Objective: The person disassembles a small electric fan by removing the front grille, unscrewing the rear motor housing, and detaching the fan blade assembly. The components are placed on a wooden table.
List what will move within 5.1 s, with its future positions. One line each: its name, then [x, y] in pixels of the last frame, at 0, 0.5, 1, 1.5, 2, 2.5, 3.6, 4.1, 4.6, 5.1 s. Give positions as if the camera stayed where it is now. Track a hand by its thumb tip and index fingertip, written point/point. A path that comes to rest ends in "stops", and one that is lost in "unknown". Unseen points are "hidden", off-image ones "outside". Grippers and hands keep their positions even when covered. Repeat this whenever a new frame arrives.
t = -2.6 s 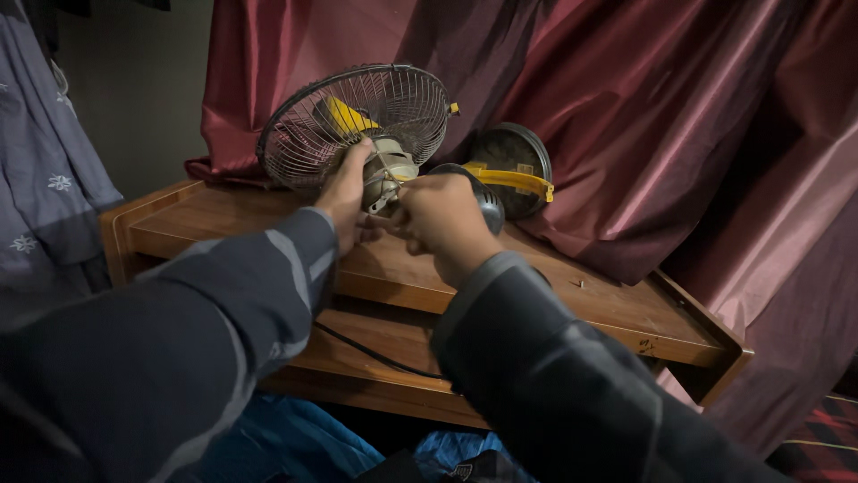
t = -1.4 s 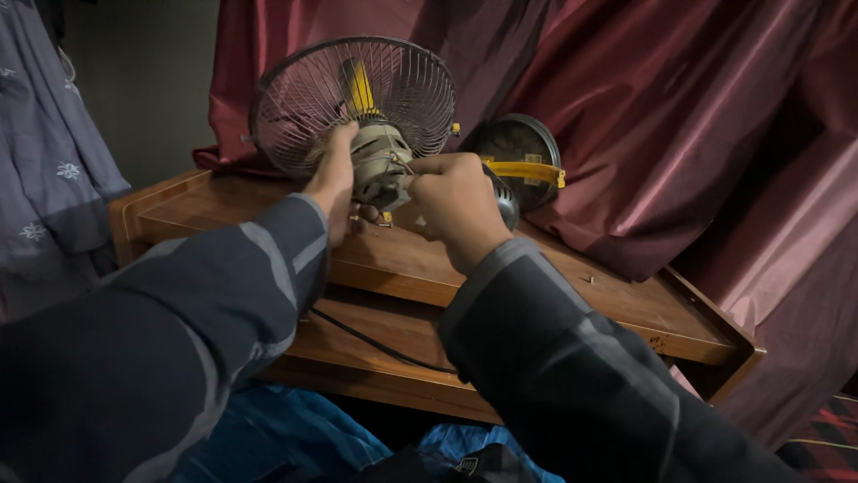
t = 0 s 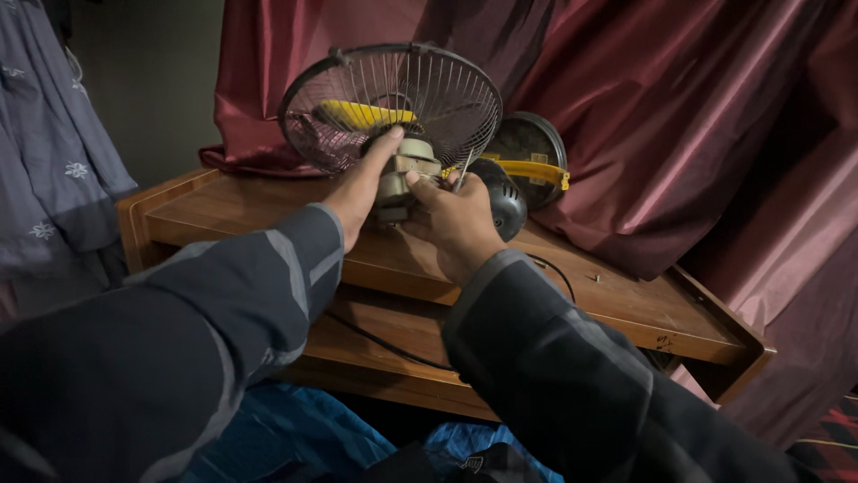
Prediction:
fan head with motor, rear grille and yellow blades: [398, 145] [400, 153] [410, 165] [415, 174] [402, 175] [394, 177] [381, 174] [383, 177] [386, 179] [395, 182]
black wire front grille: [389, 99] [395, 108] [409, 118] [419, 132] [406, 137] [396, 145] [389, 149] [388, 157] [389, 170] [397, 174]
screwdriver with clear handle: [461, 178] [460, 190] [482, 200] [481, 209] [469, 213] [464, 239] [469, 248] hidden hidden hidden
left hand: [393, 136]/[416, 158] [395, 172]/[411, 174] [407, 191]/[402, 192] [437, 203]/[434, 190] [397, 194]/[397, 190] [351, 176]/[356, 174] [365, 195]/[369, 183] [338, 160]/[352, 170] [284, 90]/[324, 119] [330, 74]/[341, 96]
right hand: [414, 174]/[428, 176] [419, 192]/[437, 189] [437, 205]/[454, 196] [442, 211]/[455, 197] [446, 208]/[444, 197] [462, 238]/[452, 234] [500, 205]/[483, 204] [478, 170]/[470, 197] [481, 171]/[474, 173] [492, 171]/[486, 167]

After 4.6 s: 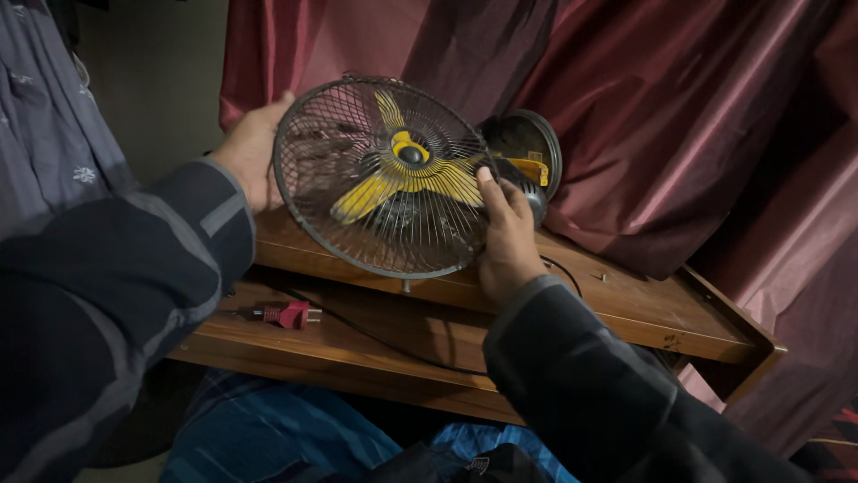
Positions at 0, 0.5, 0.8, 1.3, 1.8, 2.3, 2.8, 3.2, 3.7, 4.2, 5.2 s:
left hand: [289, 92]/[329, 120] [335, 76]/[346, 98] [340, 76]/[352, 78] [342, 78]/[341, 89] [342, 77]/[347, 88] [342, 75]/[337, 83] [333, 70]/[341, 92] [288, 124]/[311, 151] [322, 210]/[336, 181] [327, 243]/[330, 159] [308, 136]/[337, 157]
right hand: [487, 170]/[479, 173] [497, 171]/[491, 167] [498, 171]/[491, 167] [496, 171]/[491, 167] [495, 172]/[489, 161] [493, 173]/[490, 165] [494, 175]/[490, 167] [496, 172]/[488, 167] [499, 174]/[491, 170] [499, 175]/[490, 172] [491, 179]/[501, 184]

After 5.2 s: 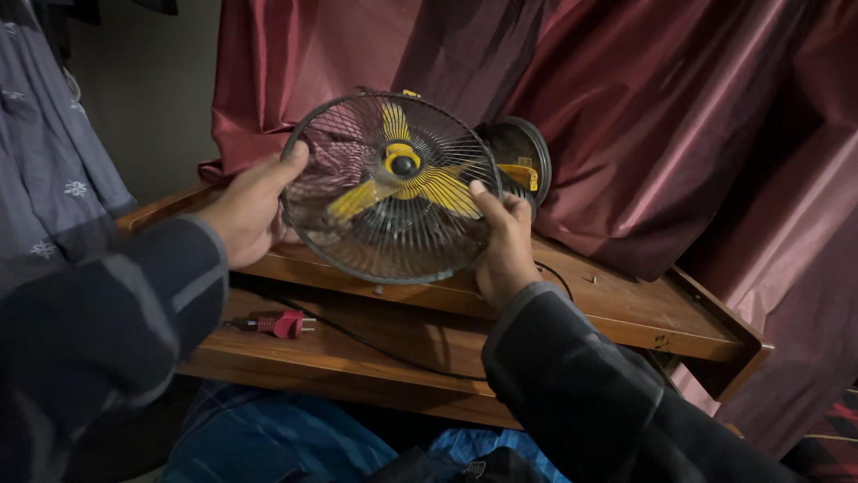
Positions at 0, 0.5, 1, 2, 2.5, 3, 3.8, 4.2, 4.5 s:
fan head with motor, rear grille and yellow blades: [395, 185] [398, 187] [396, 187] [394, 190] [393, 191] [387, 187] [375, 183] stops
black wire front grille: [397, 180] [399, 181] [398, 181] [395, 184] [395, 187] [388, 184] [376, 179] stops
left hand: [299, 147]/[329, 166] [325, 156]/[328, 156] [330, 161]/[326, 149] [326, 161]/[318, 154] [280, 122]/[307, 177] [294, 132]/[331, 157] [299, 140]/[326, 154] stops
right hand: [481, 186]/[492, 190] [516, 185]/[508, 185] [501, 144]/[502, 173] [507, 168]/[478, 181] [512, 187]/[495, 183] [498, 205]/[493, 180] [471, 220]/[462, 207] [475, 216]/[463, 204] [477, 221]/[487, 201]

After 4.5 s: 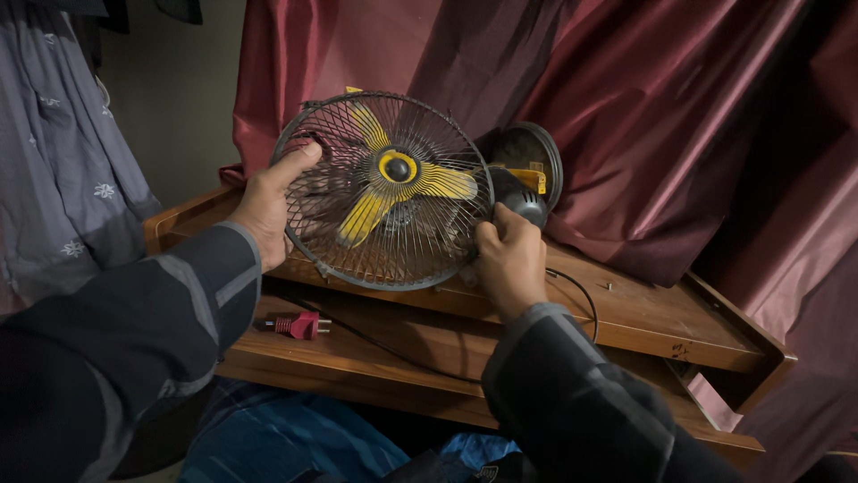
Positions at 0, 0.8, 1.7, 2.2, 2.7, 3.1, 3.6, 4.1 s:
left hand: [313, 148]/[339, 160] [311, 146]/[337, 161] [270, 128]/[326, 144] [270, 133]/[320, 152] [287, 133]/[337, 157] [257, 109]/[324, 123] [274, 129]/[326, 152] [268, 131]/[319, 146]
right hand: [487, 225]/[497, 205] [487, 227]/[476, 228] [498, 211]/[491, 204] [470, 202]/[471, 203] [470, 185]/[491, 180] [450, 172]/[456, 179] [438, 157]/[458, 156] [445, 152]/[460, 158]

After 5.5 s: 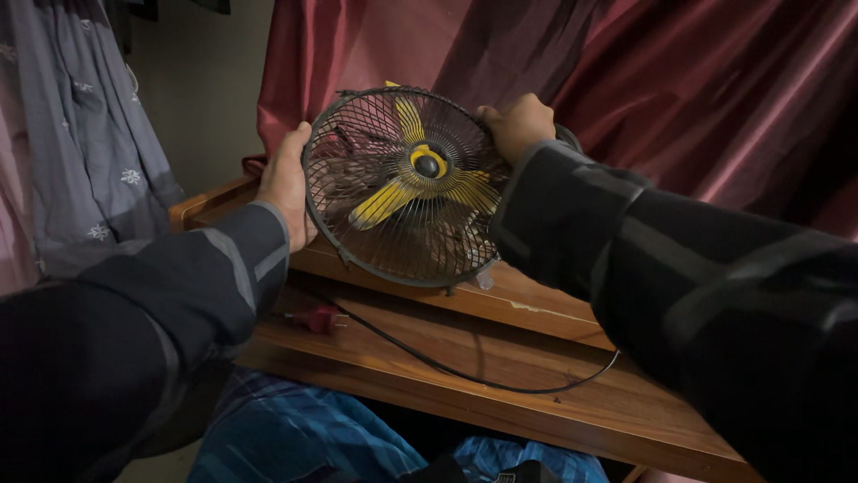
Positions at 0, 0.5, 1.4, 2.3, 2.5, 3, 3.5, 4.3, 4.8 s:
left hand: [303, 124]/[334, 144] [310, 121]/[339, 143] [322, 97]/[331, 114] [327, 95]/[329, 104] [320, 96]/[333, 111] [304, 92]/[354, 111] [308, 116]/[346, 128] [315, 117]/[338, 130] [308, 119]/[341, 133]
right hand: [478, 110]/[502, 137] [517, 159]/[501, 181] [520, 207]/[509, 193] [519, 206]/[514, 194] [525, 210]/[524, 204] [496, 171]/[510, 197] [483, 180]/[503, 191] [498, 168]/[514, 185] [547, 203]/[548, 173]

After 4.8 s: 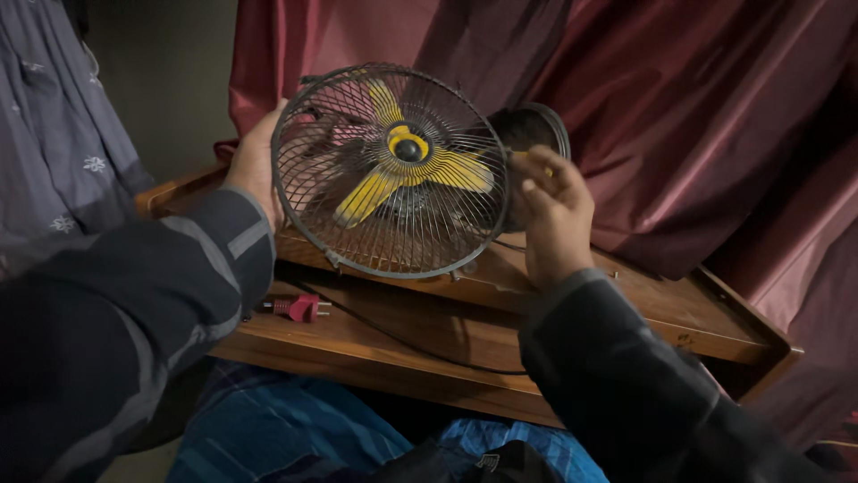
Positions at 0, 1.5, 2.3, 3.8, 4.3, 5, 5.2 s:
fan head with motor, rear grille and yellow blades: [394, 168] [385, 166] [379, 162] [363, 161] [363, 160] [375, 164] [379, 167]
black wire front grille: [397, 165] [432, 205] [546, 164] [533, 176] stops
left hand: [282, 97]/[319, 113] [294, 125]/[308, 127] [291, 126]/[307, 139] [276, 127]/[307, 131] [284, 125]/[320, 132] [344, 107]/[320, 129] [346, 115]/[324, 138]
right hand: [533, 182]/[533, 151] [549, 217]/[536, 213] [620, 228]/[588, 223] [464, 253]/[472, 239] [534, 196]/[522, 224] [405, 163]/[412, 161] [395, 162]/[401, 159]

